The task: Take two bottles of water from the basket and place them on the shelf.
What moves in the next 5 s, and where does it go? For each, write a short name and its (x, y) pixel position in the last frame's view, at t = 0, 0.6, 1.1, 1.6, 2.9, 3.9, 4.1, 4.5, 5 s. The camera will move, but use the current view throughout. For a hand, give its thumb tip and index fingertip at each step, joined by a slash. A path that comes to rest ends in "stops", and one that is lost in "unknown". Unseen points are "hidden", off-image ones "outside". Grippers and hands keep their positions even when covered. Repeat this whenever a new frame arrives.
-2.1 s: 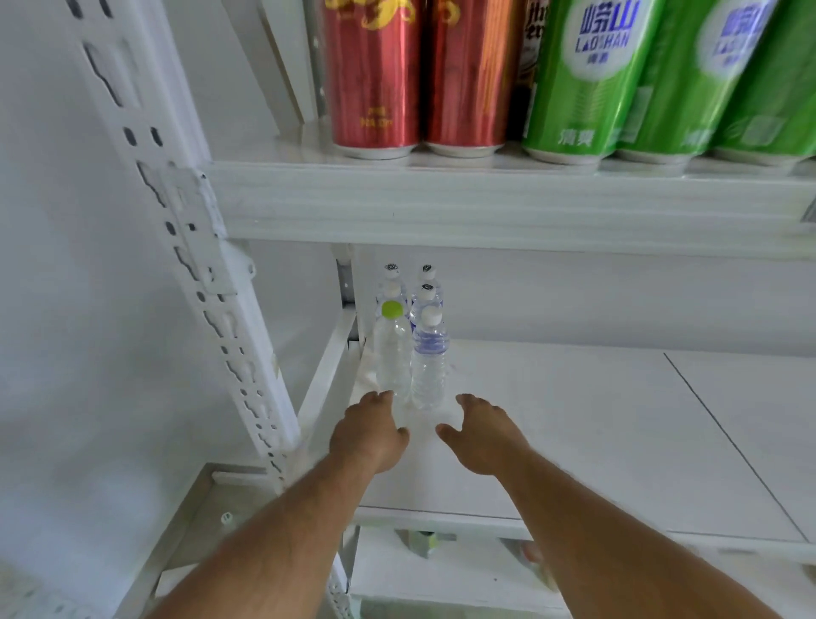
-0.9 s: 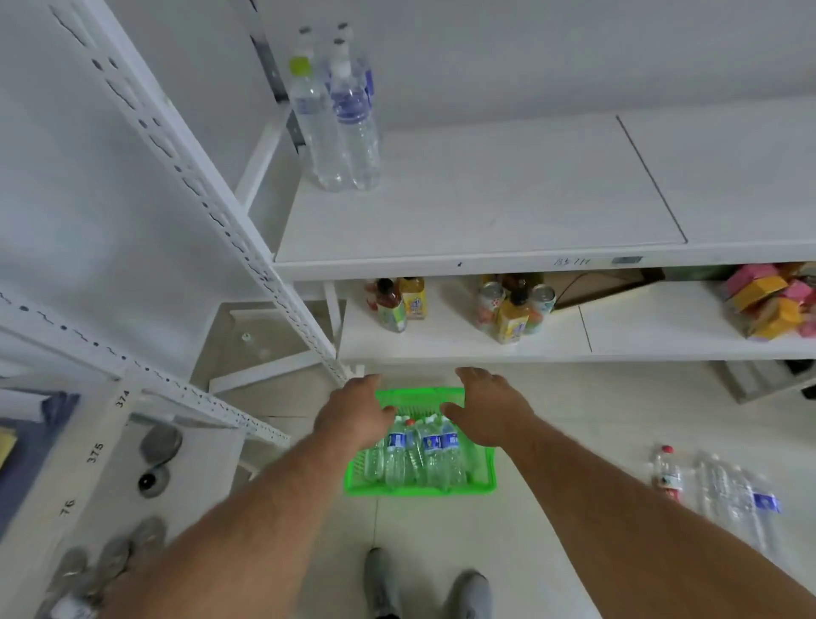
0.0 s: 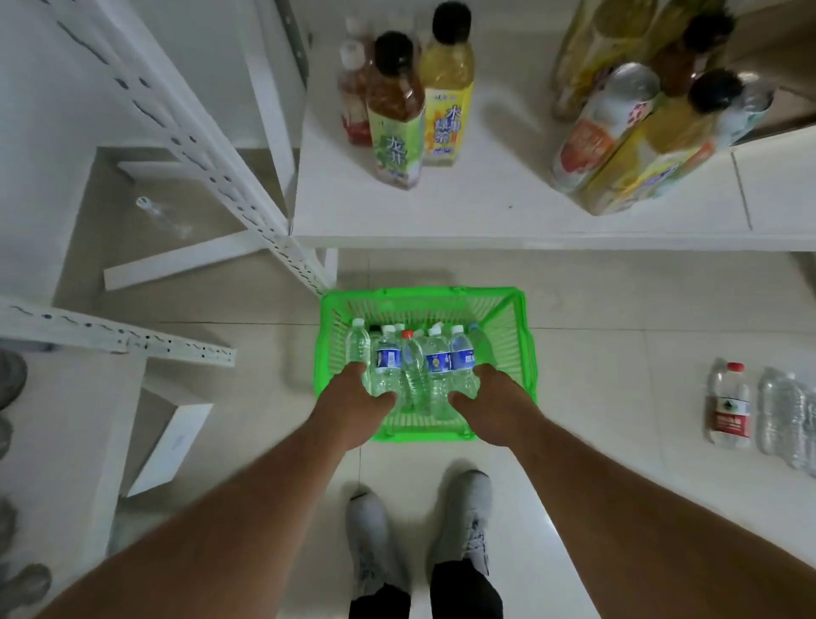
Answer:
left hand: (393, 393)/(360, 363) (400, 386)/(376, 375) (405, 379)/(376, 377) (400, 384)/(391, 386) unknown
right hand: (450, 393)/(479, 371) (430, 362)/(442, 364) (421, 352)/(450, 340) (418, 356)/(443, 349) unknown

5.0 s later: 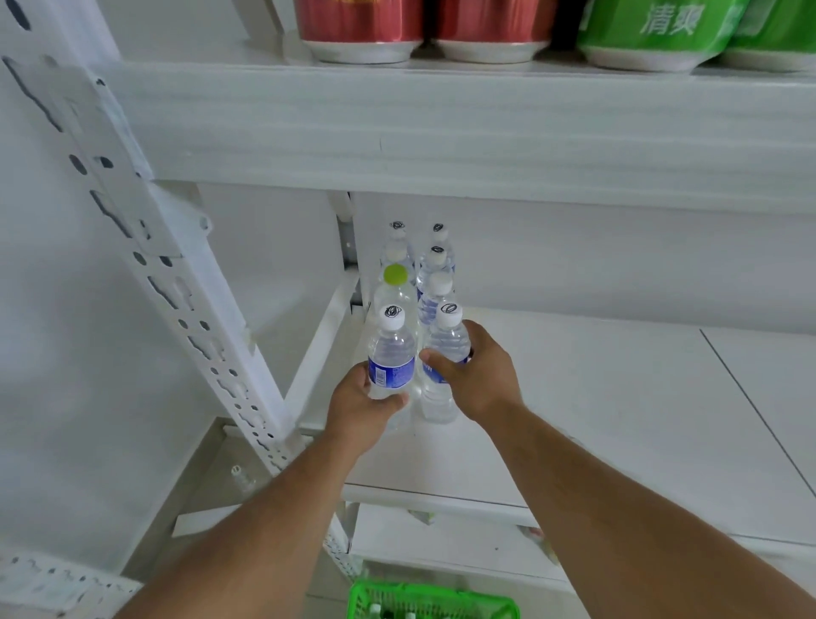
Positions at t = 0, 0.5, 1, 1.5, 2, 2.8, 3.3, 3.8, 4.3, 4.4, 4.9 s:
blue-label water bottle: (391, 364) (391, 355) (390, 334) stops
blue-label water bottle: (444, 361) (441, 357) (439, 342) stops
left hand: (406, 397)/(387, 368) (407, 386)/(386, 354) (398, 404)/(364, 368) (402, 534)/(380, 470) outside outside outside outside outside outside outside
right hand: (427, 352)/(445, 333) (422, 355)/(442, 341) (434, 378)/(479, 351) (438, 548)/(473, 486) outside outside outside outside outside outside outside

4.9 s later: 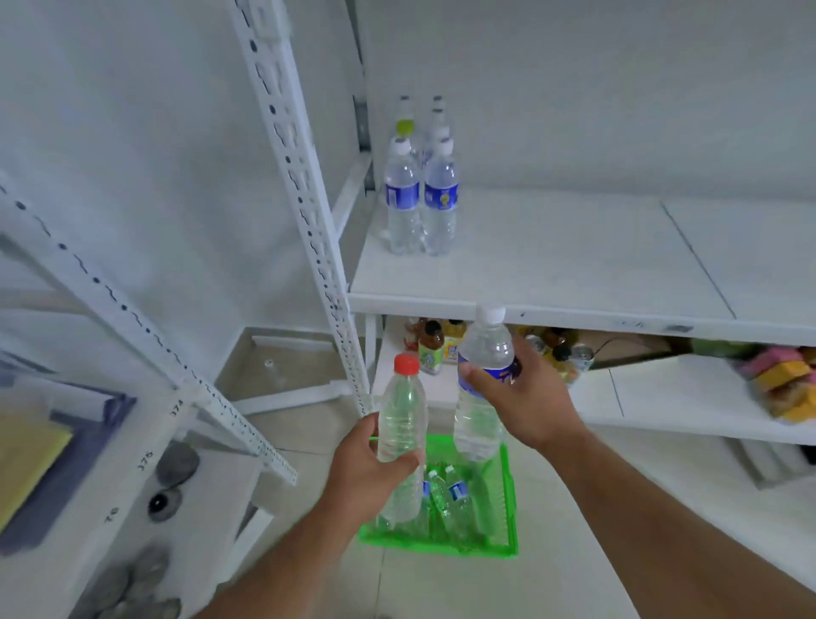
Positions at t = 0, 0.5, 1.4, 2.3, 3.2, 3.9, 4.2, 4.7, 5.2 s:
red-capped clear bottle: (402, 438) (432, 413) (398, 243) (400, 230) stops
blue-label water bottle: (482, 383) (546, 383) (463, 207) (444, 216) (443, 222) (441, 229) stops
left hand: (419, 458)/(403, 426) (462, 449)/(435, 405) (415, 253)/(397, 231) (415, 239)/(399, 216) (410, 253)/(396, 223) (402, 272)/(384, 242) (408, 273)/(392, 238) (443, 322)/(430, 281) (450, 434)/(422, 375)
right hand: (467, 367)/(484, 344) (531, 354)/(552, 329) (452, 184)/(465, 186) (431, 208)/(444, 202) (426, 232)/(447, 205) (444, 252)/(472, 239) (444, 253)/(469, 237) (487, 303)/(511, 270) (495, 414)/(520, 375)

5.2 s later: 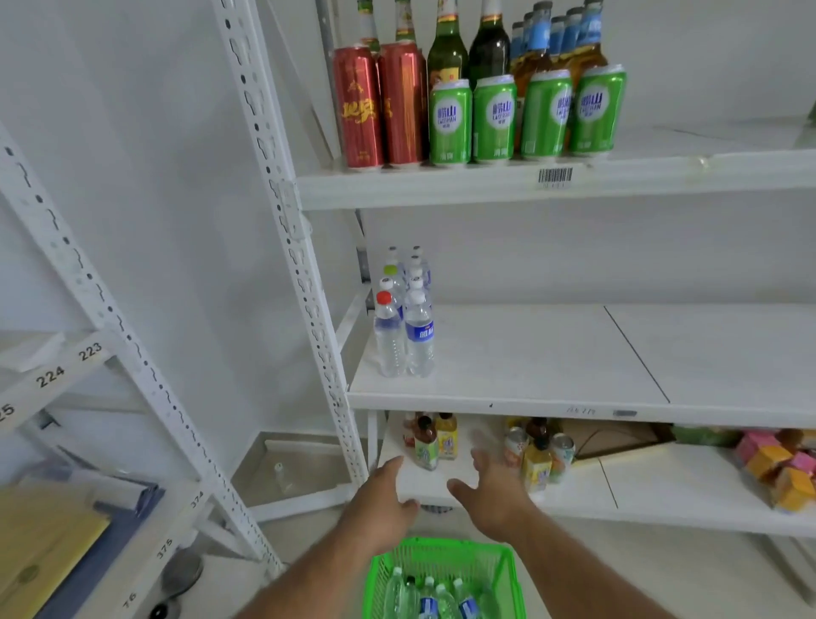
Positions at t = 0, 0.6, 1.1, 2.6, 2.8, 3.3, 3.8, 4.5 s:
unlabelled white-capped bottle: (393, 593) (393, 593) (393, 593) (393, 593) (399, 594) (399, 595) (399, 596) (404, 567)
blue-label water bottle: (428, 604) (428, 604) (428, 604) (428, 604) (428, 604) (427, 608) (423, 609) (433, 570)
left hand: (416, 497)/(397, 450) outside/(369, 574) (394, 613)/(384, 588) (404, 617)/(386, 611) (404, 617)/(386, 612) (407, 616)/(384, 604) outside/(386, 613) (412, 598)/(404, 589)
right hand: (449, 477)/(473, 447) outside/(476, 598) (459, 614)/(481, 601) outside outside (422, 593)/outside (416, 597)/(434, 610) (428, 575)/(438, 569)

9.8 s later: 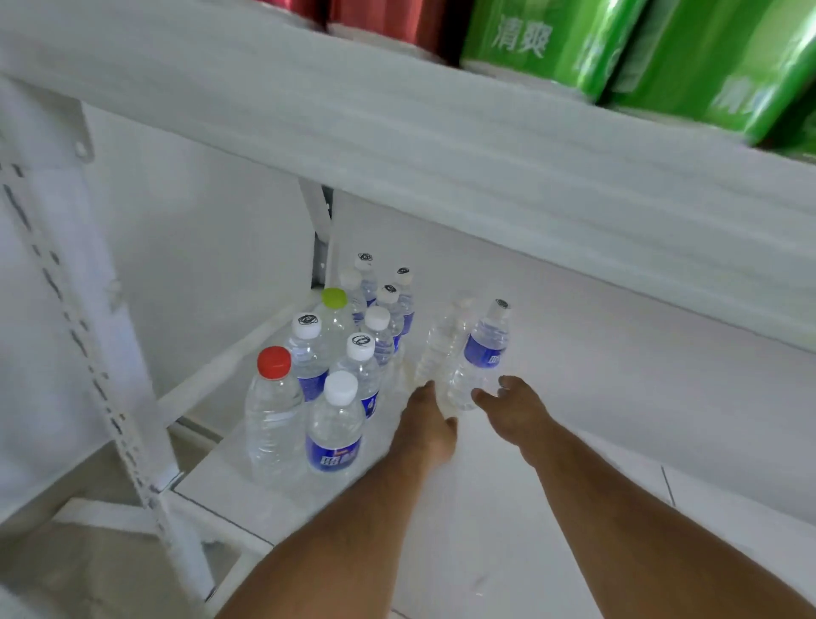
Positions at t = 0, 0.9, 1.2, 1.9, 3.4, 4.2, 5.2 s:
left hand: (454, 414)/(426, 378) outside/(367, 601) outside outside outside outside unknown
right hand: (472, 387)/(501, 375) outside outside outside outside outside unknown

